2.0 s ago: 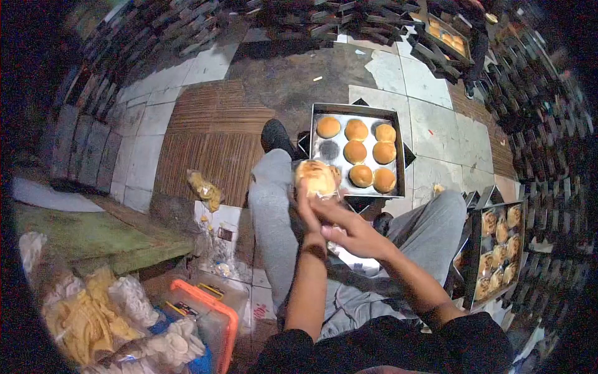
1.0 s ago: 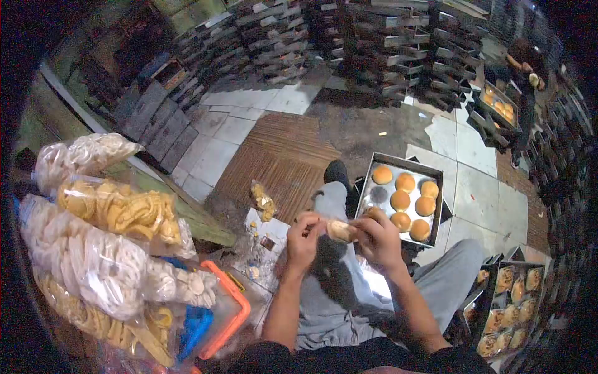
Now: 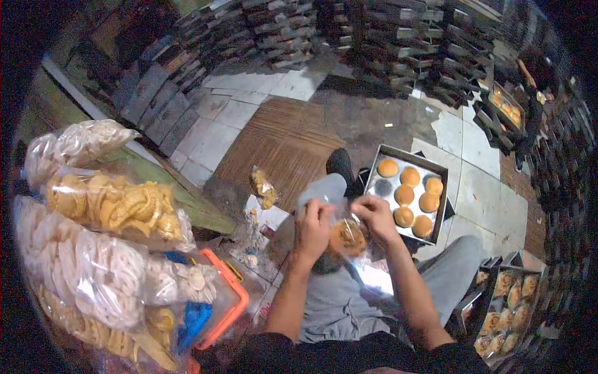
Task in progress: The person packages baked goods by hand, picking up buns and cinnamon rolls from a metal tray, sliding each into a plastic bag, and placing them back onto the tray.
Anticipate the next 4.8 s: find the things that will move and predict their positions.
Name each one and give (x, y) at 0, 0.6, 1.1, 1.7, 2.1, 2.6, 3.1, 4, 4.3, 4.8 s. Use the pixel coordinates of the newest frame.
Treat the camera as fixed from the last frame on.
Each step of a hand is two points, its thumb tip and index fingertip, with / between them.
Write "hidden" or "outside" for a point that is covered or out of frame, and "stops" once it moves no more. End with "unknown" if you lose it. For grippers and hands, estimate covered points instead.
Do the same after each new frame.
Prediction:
bun in clear plastic bag: (348, 237) (370, 229) (385, 189) stops
round golden bun: (388, 167) (388, 167) (388, 167) (388, 167) (388, 167) (388, 167) (384, 170) (392, 208) (365, 201) (337, 216)
clear plastic bag: hidden hidden hidden (376, 276) (400, 257) (362, 185) (347, 161) (392, 208) (364, 203) (337, 216)
left hand: (326, 207)/(319, 209) (370, 240)/(372, 223) (386, 235)/(384, 224) (375, 268)/(370, 270) (399, 249)/(405, 241) (362, 173)/(361, 174) (344, 162)/(348, 159) (385, 205)/(396, 202) (347, 193)/(367, 189) (332, 207)/(329, 203)
right hand: (356, 206)/(357, 207) (394, 214)/(379, 214) (392, 212)/(395, 210) (376, 286)/(381, 275) (408, 263)/(412, 247) (371, 216)/(370, 197) (386, 162)/(394, 165) (391, 243)/(391, 229) (383, 267)/(380, 264) (349, 208)/(349, 202)

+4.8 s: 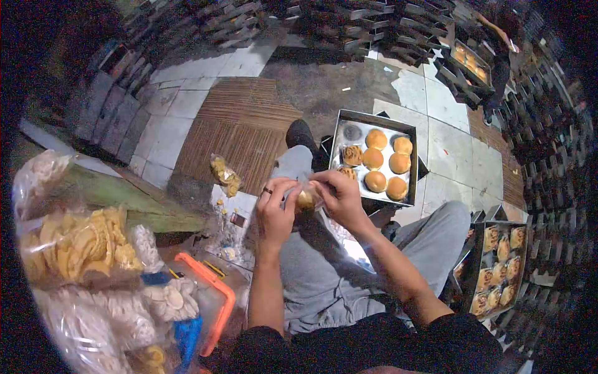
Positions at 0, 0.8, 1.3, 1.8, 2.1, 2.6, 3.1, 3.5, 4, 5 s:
round golden bun: (305, 197) (300, 195) (314, 196) (308, 192) (310, 200) (314, 214) (323, 206) (356, 150) (353, 127) (353, 127)
clear plastic bag: (305, 197) (299, 195) (310, 195) (306, 190) (310, 199) (312, 208) (322, 206) (355, 150) (353, 127) (353, 127)
left hand: (297, 189)/(293, 185) (279, 195)/(274, 201) (300, 202)/(295, 208) (290, 194)/(287, 199) (282, 199)/(275, 201) (288, 193)/(282, 197) (322, 216)/(311, 205) (355, 253)/(356, 250) (356, 255)/(355, 242) (305, 137)/(310, 139)
right hand: (317, 187)/(315, 180) (330, 180)/(327, 187) (358, 204)/(354, 197) (363, 196)/(364, 186) (339, 192)/(336, 191) (323, 177)/(324, 180) (346, 188)/(332, 194) (371, 143)/(371, 147) (367, 266)/(363, 256) (364, 153)/(363, 149)

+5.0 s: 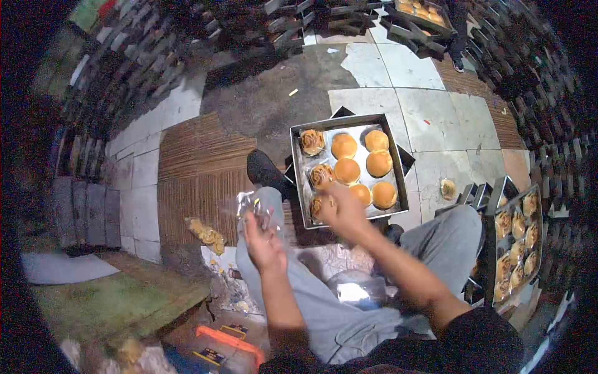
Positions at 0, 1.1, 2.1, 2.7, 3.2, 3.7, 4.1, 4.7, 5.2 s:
round golden bun: (344, 146) (408, 175) (295, 244) (293, 289) (299, 290) (280, 269) (283, 273) (331, 239) (341, 140)
clear plastic bag: (252, 211) (279, 212) (308, 220) (293, 267) (301, 273) (282, 259) (283, 263) (331, 238) (341, 140)
left hand: (247, 216)/(257, 207) (263, 233)/(278, 217) (265, 259)/(280, 236) (282, 324)/(287, 312) (274, 327)/(272, 326) (264, 315)/(260, 316) (257, 315)/(250, 317) (343, 274)/(337, 256) (342, 262)/(335, 247)
right hand: (327, 201)/(324, 194) (435, 177)/(416, 163) (304, 306)/(300, 297) (319, 311)/(317, 306) (324, 301)/(322, 296) (304, 292)/(304, 290) (295, 270)/(298, 269) (338, 233)/(329, 230) (359, 201)/(366, 197)

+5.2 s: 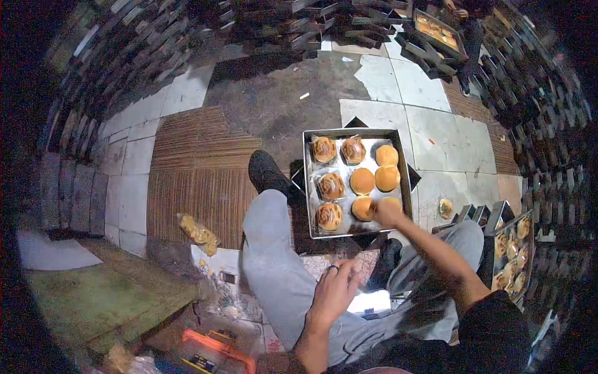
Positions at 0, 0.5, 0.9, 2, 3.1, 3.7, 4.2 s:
round golden bun: (362, 180) (362, 180) (362, 180) (362, 181) (371, 286) (343, 248) (320, 276)
clear plastic bag: hidden (361, 310) (376, 312) (323, 208) (323, 252) (344, 256) (323, 286)
left hand: (358, 275)/(352, 259) (364, 306)/(355, 304) (367, 308)/(362, 302) (317, 213)/(319, 206) (303, 249)/(323, 236) (326, 280)/(340, 255) (301, 306)/(324, 277)
right hand: (367, 214)/(373, 210) (368, 315)/(369, 305) (393, 314)/(391, 307) (363, 198)/(367, 188) (388, 318)/(383, 288) (345, 298)/(338, 285) (382, 317)/(388, 292)

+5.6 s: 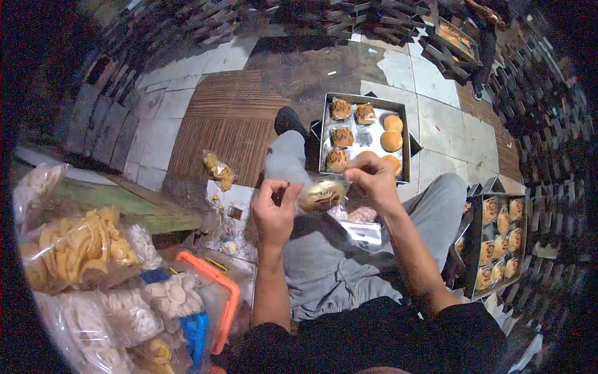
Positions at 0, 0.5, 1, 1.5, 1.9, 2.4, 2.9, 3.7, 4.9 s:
round golden bun: (321, 195) (292, 202) (362, 162) (366, 135) stops
round golden bun: (367, 158) (367, 158) (367, 158) (367, 158) (367, 158) (367, 158) (367, 159) (350, 176) (331, 158)
clear plastic bag: (321, 195) (292, 202) (362, 162) (366, 135) stops
clear plastic bag: hidden hidden hidden (355, 223) (368, 215) (374, 161) (307, 130) (310, 148) (332, 159)
left hand: (293, 186)/(287, 190) (282, 213)/(282, 217) (351, 183)/(344, 168) (357, 214)/(350, 216) (362, 219)/(359, 215) (385, 172)/(377, 151) (295, 126)/(302, 127) (293, 140)/(310, 137) (308, 158)/(316, 148)
right hand: (346, 173)/(343, 171) (311, 190)/(311, 201) (371, 149)/(367, 153) (360, 235)/(361, 229) (385, 212)/(384, 201) (362, 208)/(371, 168) (367, 153)/(372, 148) (360, 194)/(355, 166) (332, 200)/(334, 197)

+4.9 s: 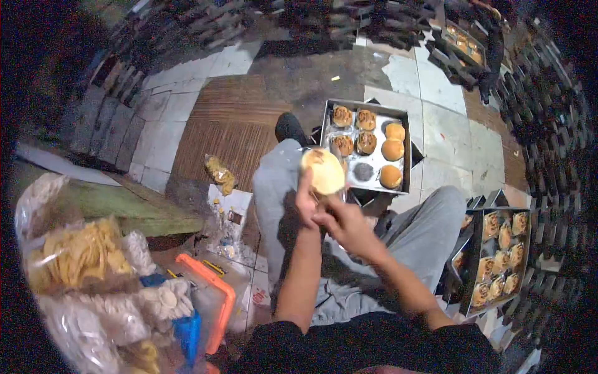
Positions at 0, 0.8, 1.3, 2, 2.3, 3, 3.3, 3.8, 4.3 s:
round golden bun: (322, 172) (279, 171) (268, 168) (275, 166) (290, 217) (299, 216) (287, 203) (328, 193) (366, 154)
clear plastic bag: (322, 174) (279, 175) (270, 174) (277, 170) (290, 219) (299, 216) (287, 203) (328, 193) (366, 154)
left hand: (299, 172)/(309, 161) (256, 175)/(272, 157) (246, 174)/(263, 152) (246, 168)/(271, 146) (261, 222)/(288, 208) (273, 211)/(270, 211) (269, 196)/(261, 202) (329, 218)/(322, 195) (351, 221)/(348, 216)
right hand: (318, 217)/(322, 213) (299, 284)/(296, 276) (301, 235)/(303, 227) (346, 307)/(345, 301) (314, 227)/(309, 222) (324, 200)/(325, 201) (307, 182)/(309, 186) (340, 183)/(333, 182) (360, 221)/(364, 218)

